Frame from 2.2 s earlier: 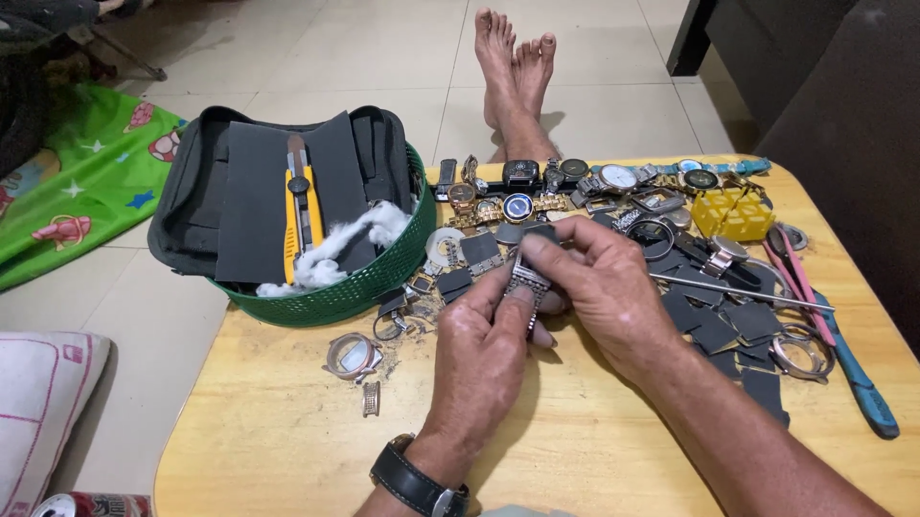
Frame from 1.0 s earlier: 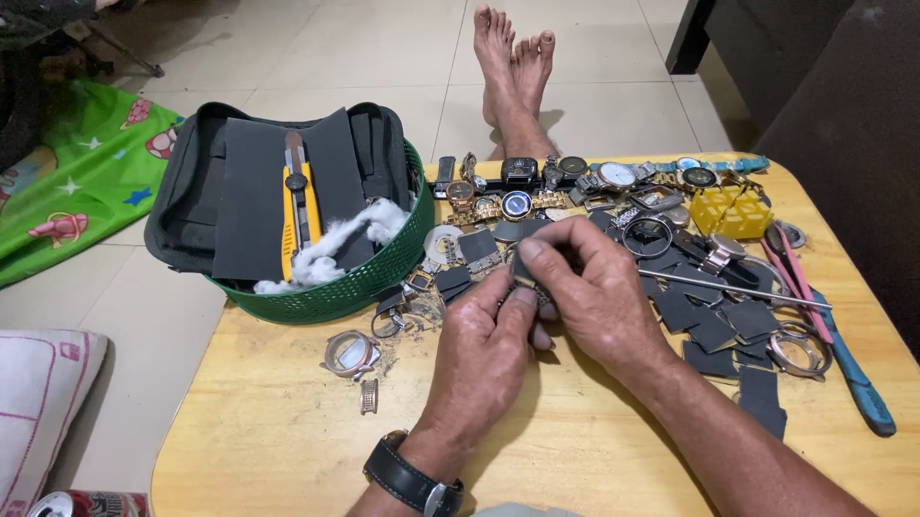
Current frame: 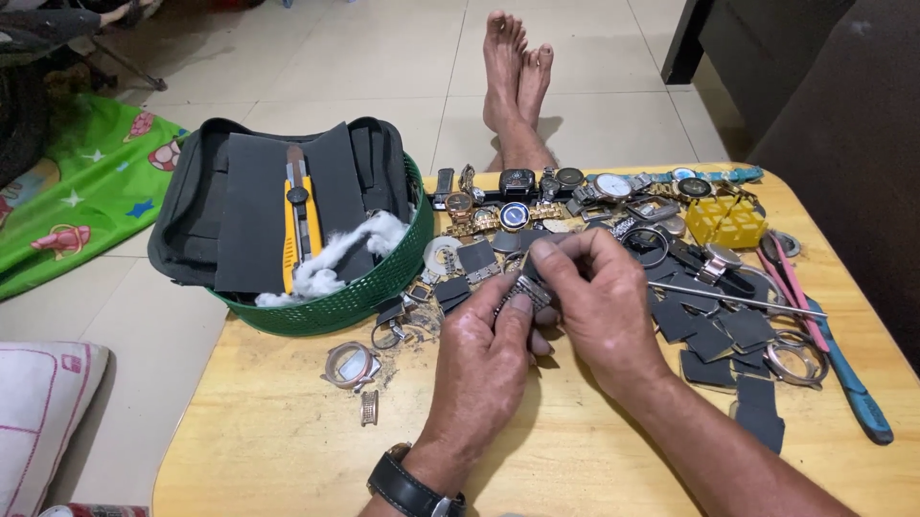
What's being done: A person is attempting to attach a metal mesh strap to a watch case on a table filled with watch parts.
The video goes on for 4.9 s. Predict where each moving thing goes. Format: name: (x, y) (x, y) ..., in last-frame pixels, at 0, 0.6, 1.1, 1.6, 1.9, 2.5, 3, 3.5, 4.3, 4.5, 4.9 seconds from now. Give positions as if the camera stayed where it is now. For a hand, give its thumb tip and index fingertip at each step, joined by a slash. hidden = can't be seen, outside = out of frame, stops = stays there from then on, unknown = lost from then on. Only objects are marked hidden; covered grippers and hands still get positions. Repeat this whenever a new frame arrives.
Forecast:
small dark sandpaper piece: (530, 269) (524, 275) (527, 273) (526, 275) (525, 280) (529, 271) (549, 261) (544, 267) stops
left hand: (529, 305)/(546, 281) (534, 309)/(549, 293) (532, 313)/(530, 274) (532, 312)/(541, 278) (524, 302)/(540, 274) (535, 305)/(550, 286) (529, 306)/(531, 277) (535, 309)/(537, 287) (527, 299)/(526, 283) (524, 293)/(528, 279) (517, 294)/(527, 288)
right hand: (541, 256)/(549, 264) (531, 263)/(545, 286) (537, 258)/(549, 280) (536, 254)/(550, 279) (530, 262)/(548, 288) (533, 264)/(534, 250) (550, 254)/(555, 238) stops

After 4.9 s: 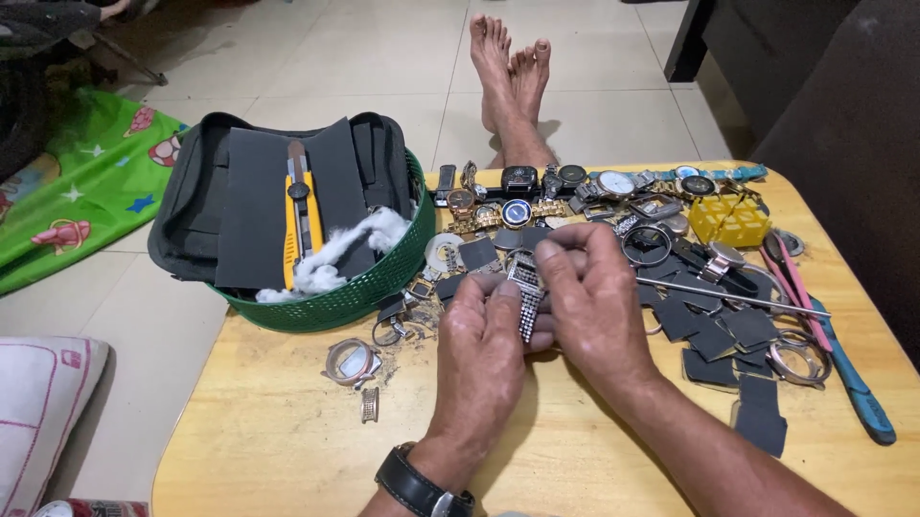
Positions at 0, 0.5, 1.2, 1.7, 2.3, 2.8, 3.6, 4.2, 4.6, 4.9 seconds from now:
silver square watch case with metal strap: (525, 279) (523, 282) (524, 297) (527, 277) (530, 286) (528, 285) (533, 284) (549, 293) (546, 290) (534, 286)
small dark sandpaper piece: (539, 261) (533, 264) (518, 271) (519, 267) (537, 267) (524, 263) (536, 257) (545, 251) (546, 250) (537, 258)
left hand: (517, 291)/(527, 285) (515, 290)/(524, 288) (544, 316)/(544, 285) (531, 311)/(541, 286) (528, 306)/(538, 281) (531, 304)/(537, 272) (528, 306)/(539, 277) (546, 312)/(555, 302) (538, 307)/(547, 294) (529, 298)/(535, 286)
right hand: (542, 253)/(549, 238) (539, 255)/(547, 241) (521, 263)/(524, 250) (516, 280)/(522, 249) (537, 261)/(534, 246) (530, 257)/(528, 251) (540, 256)/(522, 245) (549, 245)/(551, 246) (550, 243)/(547, 240) (541, 255)/(533, 265)

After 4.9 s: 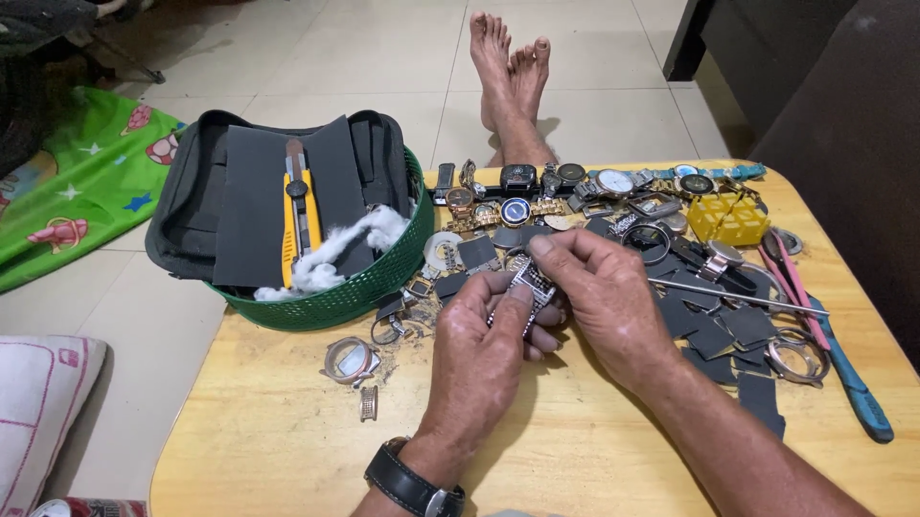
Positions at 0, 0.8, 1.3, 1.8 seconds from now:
right hand: (541, 253)/(532, 263) (551, 249)/(554, 231) (539, 262)/(544, 240) (537, 259)/(540, 237)

